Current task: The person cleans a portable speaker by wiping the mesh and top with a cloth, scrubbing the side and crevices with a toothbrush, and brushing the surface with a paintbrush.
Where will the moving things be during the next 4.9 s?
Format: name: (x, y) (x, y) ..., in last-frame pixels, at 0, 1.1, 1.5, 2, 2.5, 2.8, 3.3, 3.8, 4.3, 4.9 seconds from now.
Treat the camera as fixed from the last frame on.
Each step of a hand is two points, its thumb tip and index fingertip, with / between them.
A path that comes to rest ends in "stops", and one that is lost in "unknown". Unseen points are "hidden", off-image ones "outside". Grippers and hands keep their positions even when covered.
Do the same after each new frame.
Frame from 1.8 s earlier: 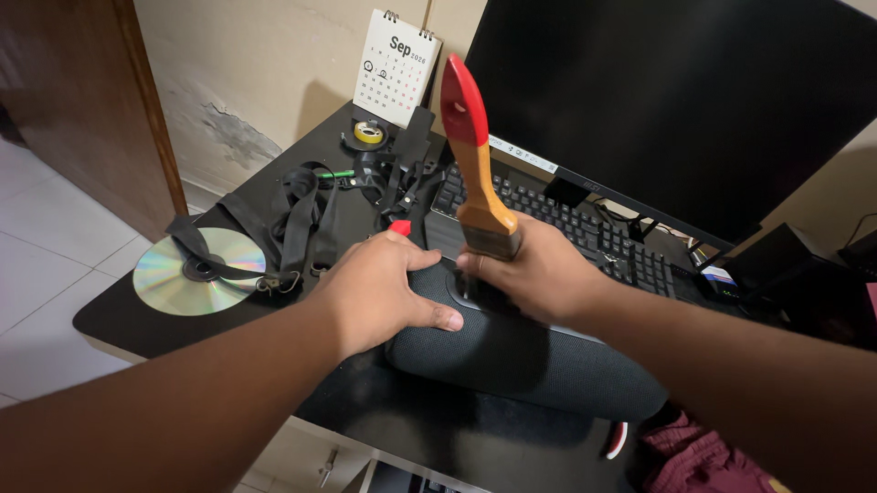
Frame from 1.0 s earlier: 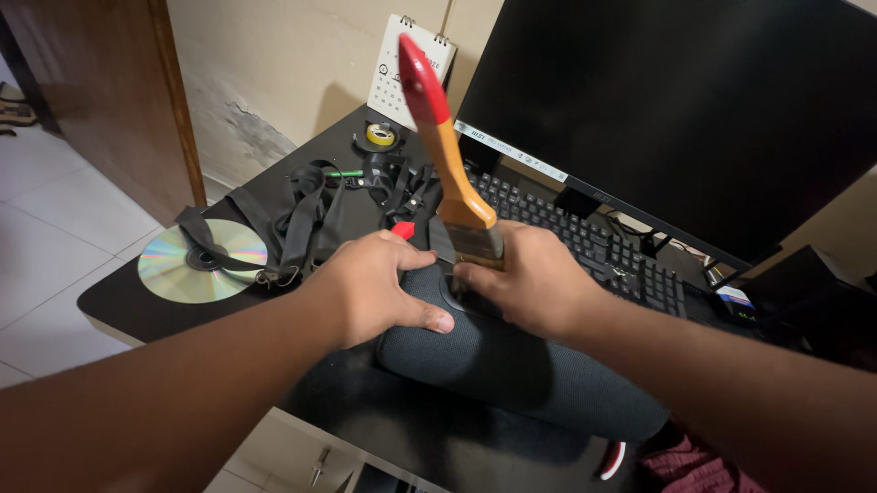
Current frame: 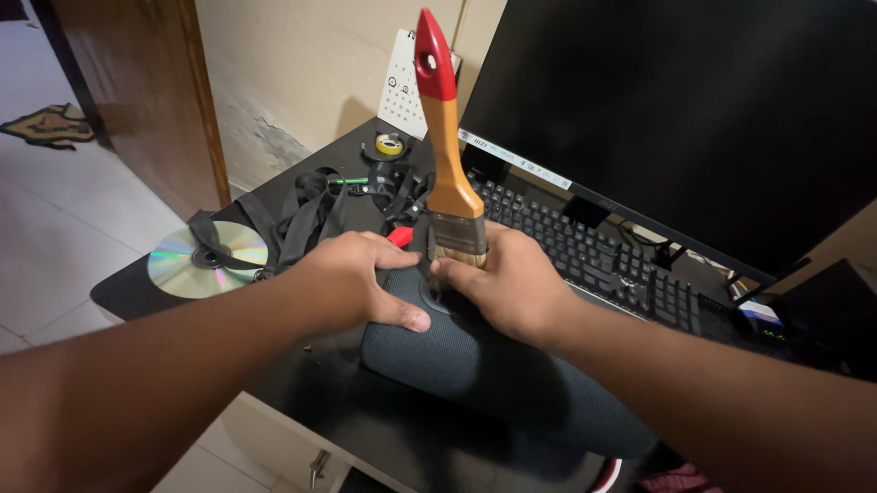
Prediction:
paintbrush with red-tipped wooden handle: (449, 171) (467, 167) (467, 171) (426, 191) (468, 168) (425, 202) (421, 209) (494, 194) (498, 226) (483, 197)
right hand: (438, 269)/(441, 255) (447, 270)/(448, 265) (440, 264)/(447, 257) (437, 291)/(451, 275) (448, 268)/(461, 256) (438, 290)/(456, 278) (428, 313)/(448, 301) (446, 287)/(471, 299) (442, 293)/(466, 314) (447, 286)/(476, 299)

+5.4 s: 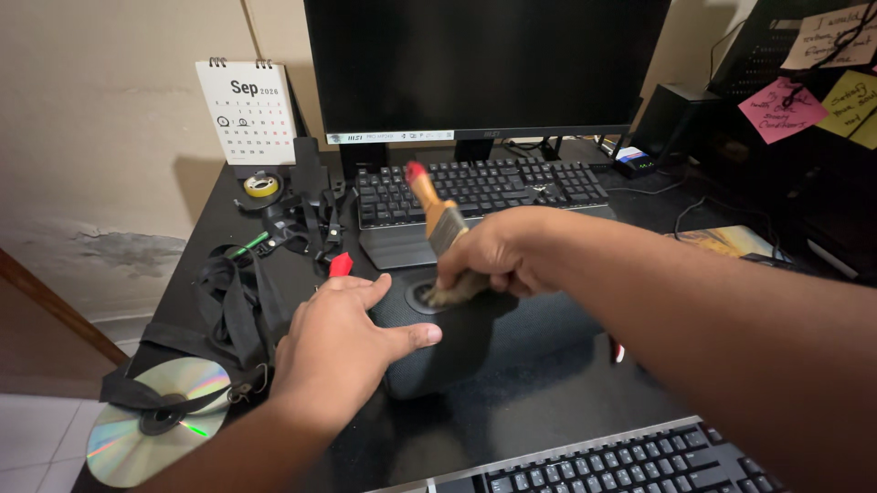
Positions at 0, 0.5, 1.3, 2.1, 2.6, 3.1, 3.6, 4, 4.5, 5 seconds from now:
paintbrush with red-tipped wooden handle: (437, 216) (399, 189) (382, 189) (561, 128) (457, 177) (602, 159) (504, 183) (598, 146) (474, 192) (628, 153)
left hand: (438, 333)/(378, 276) (441, 332)/(375, 275) (438, 333)/(377, 278) (428, 336)/(373, 282) (438, 336)/(372, 280) (427, 343)/(367, 281) (428, 344)/(370, 281) (433, 338)/(372, 283) (435, 339)/(372, 283) (440, 305)/(384, 288)
right hand: (441, 277)/(457, 279) (423, 279)/(453, 267) (417, 284)/(436, 271) (517, 225)/(520, 229) (443, 274)/(461, 257) (551, 217)/(566, 202) (479, 253)/(490, 227) (571, 218)/(578, 195) (462, 269)/(469, 243) (585, 224)/(599, 201)

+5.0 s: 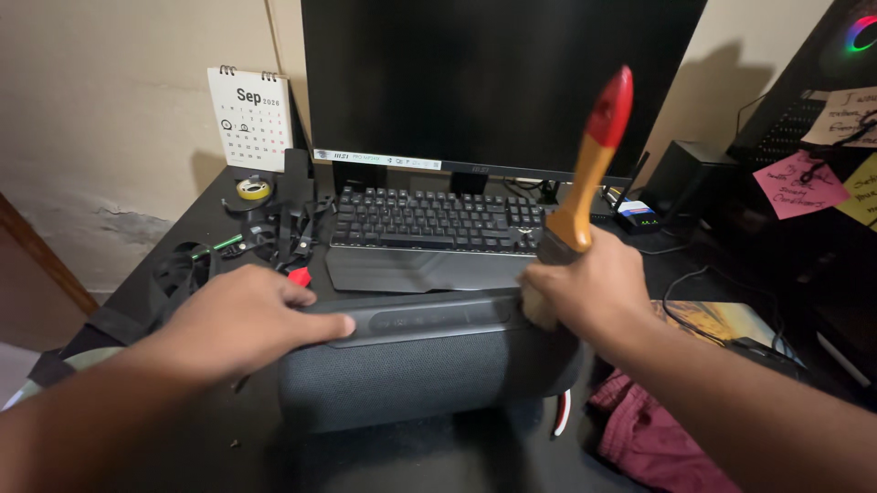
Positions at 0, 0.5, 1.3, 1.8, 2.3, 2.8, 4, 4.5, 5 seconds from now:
paintbrush with red-tipped wooden handle: (577, 205) (489, 232) (590, 218) (569, 216) (593, 208) (576, 216) (586, 208) (572, 218) (580, 213)
left hand: (346, 339)/(310, 310) (414, 396)/(361, 288) (522, 354)/(464, 286) (522, 356)/(461, 287) (525, 356)/(465, 292) (522, 356)/(460, 293) (525, 358)/(465, 289) stops
right hand: (523, 274)/(545, 252) (451, 299)/(471, 280) (537, 268)/(540, 274) (530, 281)/(537, 290) (543, 265)/(543, 275) (527, 273)/(535, 264) (536, 272)/(537, 272) (532, 293)/(533, 287) (534, 275)/(540, 275)

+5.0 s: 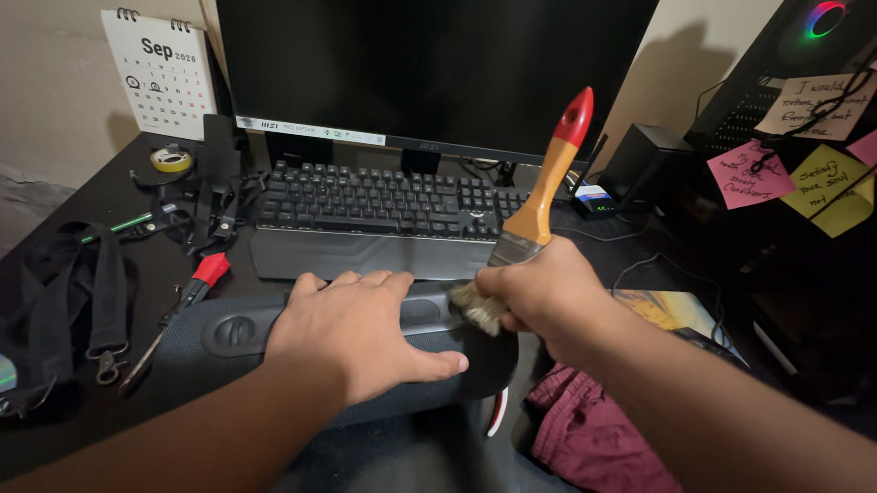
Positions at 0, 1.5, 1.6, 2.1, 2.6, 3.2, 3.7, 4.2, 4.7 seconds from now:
paintbrush with red-tipped wooden handle: (536, 208) (524, 211) (523, 215) (509, 201) (449, 219) (493, 172) (491, 194) (449, 199) (451, 187)
left hand: (460, 373)/(400, 287) (463, 379)/(402, 285) (464, 378)/(402, 284) (463, 374)/(402, 292) (457, 377)/(393, 302) (459, 380)/(395, 300) (457, 378)/(391, 303) (449, 374)/(387, 295) (444, 376)/(391, 295)
right hand: (480, 278)/(488, 277) (477, 294)/(482, 296) (480, 302)/(482, 302) (459, 276)/(476, 255) (450, 295)/(453, 258) (453, 266)/(462, 265) (444, 274)/(465, 263) (444, 299)/(470, 300) (429, 270)/(448, 256)

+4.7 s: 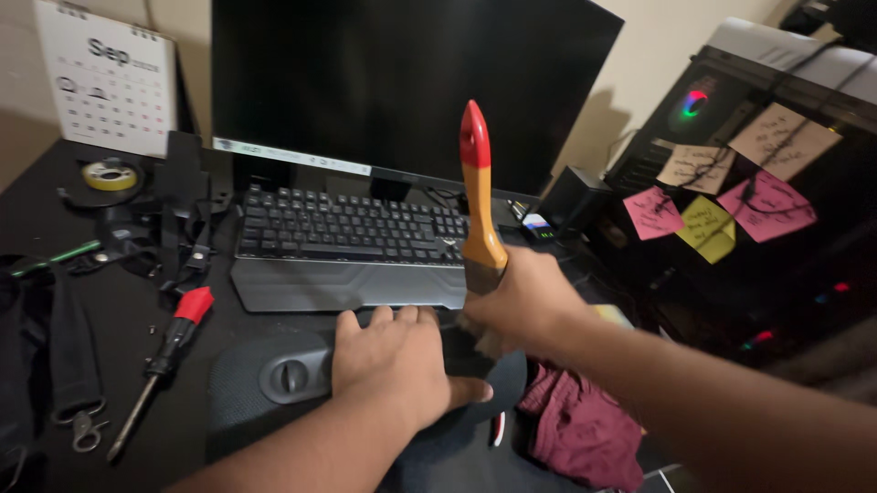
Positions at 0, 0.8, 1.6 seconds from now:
paintbrush with red-tipped wooden handle: (481, 230) (524, 229) (516, 249)
left hand: (492, 401)/(420, 327) (495, 402)/(423, 326) (510, 412)/(439, 331)
right hand: (465, 304)/(474, 290) (493, 302)/(496, 304) (497, 335)/(493, 334)

